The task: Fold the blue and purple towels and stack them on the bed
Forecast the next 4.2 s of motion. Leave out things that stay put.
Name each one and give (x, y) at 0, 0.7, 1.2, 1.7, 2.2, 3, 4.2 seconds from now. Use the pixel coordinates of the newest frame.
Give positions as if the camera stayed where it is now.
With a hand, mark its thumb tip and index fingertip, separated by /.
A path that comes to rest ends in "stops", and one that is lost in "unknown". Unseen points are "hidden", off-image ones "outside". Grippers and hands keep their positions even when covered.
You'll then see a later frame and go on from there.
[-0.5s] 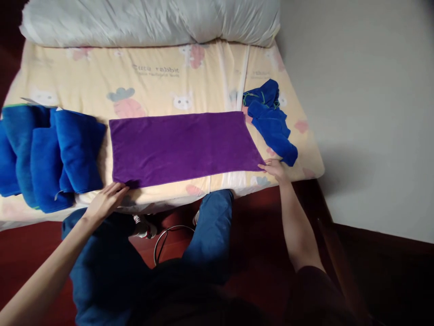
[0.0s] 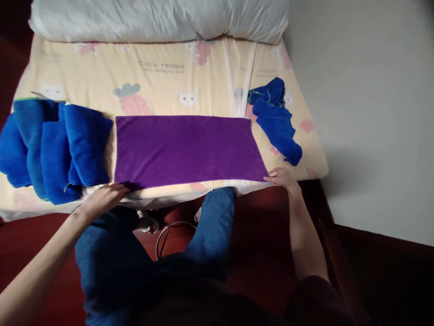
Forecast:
purple towel: (189, 150) (185, 152) (180, 153) (181, 154) (181, 154) (176, 153) (187, 143)
left hand: (124, 193)/(130, 193) (159, 135)/(154, 124) (138, 130)/(128, 119) (140, 130)/(129, 119) (142, 131)/(129, 118) (143, 131)/(137, 117) (194, 154)/(192, 142)
right hand: (260, 174)/(268, 172) (181, 138)/(181, 124) (222, 129)/(223, 117) (250, 115)/(250, 115) (243, 122)/(245, 122) (214, 129)/(214, 118) (185, 150)/(186, 137)

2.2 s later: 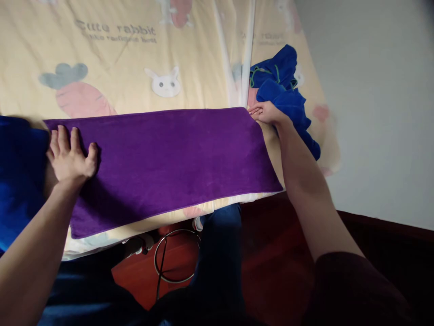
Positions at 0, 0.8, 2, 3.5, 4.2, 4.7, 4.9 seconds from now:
purple towel: (166, 165) (160, 166) (173, 151) (177, 158) stops
left hand: (99, 146)/(75, 127) (100, 147)/(86, 125) (184, 170)/(179, 152) (101, 252)/(84, 230) unknown
right hand: (243, 115)/(246, 114) (207, 130)/(205, 114) (171, 166)/(170, 146) (269, 187)/(276, 175) (181, 234)/(188, 208) (177, 220)/(184, 196) (178, 218)/(184, 197)

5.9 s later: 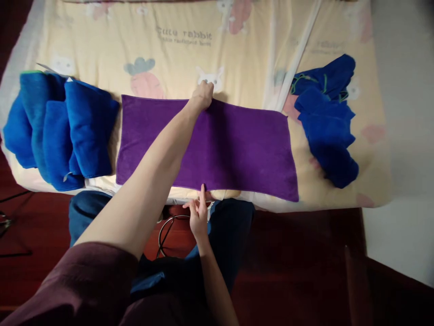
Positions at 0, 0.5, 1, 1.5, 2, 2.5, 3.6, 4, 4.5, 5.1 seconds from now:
purple towel: (207, 147) (206, 145) (207, 147) (214, 144) (262, 105) hidden (146, 229) (162, 41) (171, 141) (174, 146)
right hand: (193, 198)/(201, 182) (196, 200)/(201, 186) (197, 199)/(201, 186) (215, 202)/(219, 193) unknown

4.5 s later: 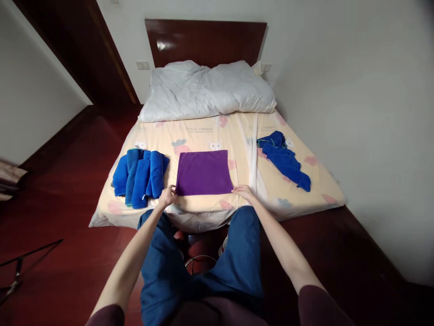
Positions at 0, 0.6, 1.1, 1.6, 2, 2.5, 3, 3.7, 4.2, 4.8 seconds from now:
left hand: (176, 192)/(177, 186) (173, 200)/(174, 200) (181, 179)/(178, 180) (183, 156)/(182, 155) (181, 155)/(182, 154) (200, 168)/(199, 161) (193, 161)/(188, 155) (204, 169)/(202, 162) (198, 169)/(193, 162) (188, 189)/(185, 180)
right hand: (229, 188)/(234, 188) (234, 195)/(236, 195) (232, 192)/(233, 196) (231, 191)/(234, 196) (230, 190)/(235, 196) (217, 172)/(216, 172) (213, 158)/(216, 153) (200, 168)/(201, 161) (216, 165)/(220, 160) (224, 180)/(227, 174)

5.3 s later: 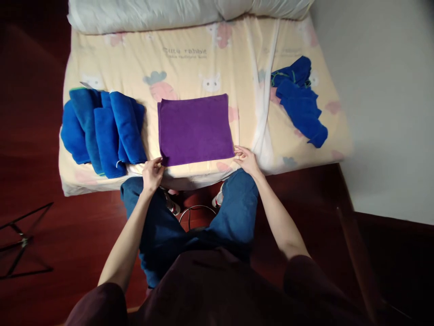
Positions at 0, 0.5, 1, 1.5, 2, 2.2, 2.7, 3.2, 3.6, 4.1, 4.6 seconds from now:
purple towel: (196, 130) (195, 130) (195, 130) (194, 128) (193, 133) (193, 133) (194, 134) (196, 144) stops
left hand: (163, 167)/(162, 159) (164, 165)/(162, 155) (165, 158)/(165, 151) (182, 144)/(178, 133) (167, 170)/(162, 157) (164, 172)/(168, 160) (159, 168)/(168, 161) (163, 173)/(171, 169) (158, 175)/(166, 170) (161, 167)/(163, 166) (162, 167)/(162, 167)
right hand: (233, 159)/(233, 146) (232, 157)/(234, 145) (230, 145)/(234, 138) (204, 139)/(208, 126) (226, 155)/(228, 142) (229, 162)/(225, 151) (233, 158)/(224, 152) (237, 166)/(228, 161) (235, 164)/(229, 161) (230, 157)/(231, 155) (229, 157)/(231, 156)

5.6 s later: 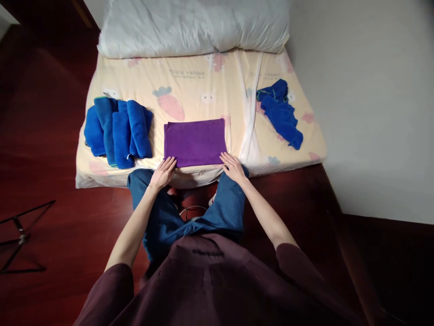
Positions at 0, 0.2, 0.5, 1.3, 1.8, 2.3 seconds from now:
left hand: (174, 171)/(178, 161) (171, 170)/(175, 159) (169, 169)/(174, 158) (161, 171)/(171, 164) (164, 161)/(163, 157) (164, 161)/(163, 158)
right hand: (224, 165)/(218, 156) (223, 164)/(218, 156) (223, 164)/(219, 155) (227, 165)/(219, 160) (225, 157)/(223, 155) (224, 156)/(224, 154)

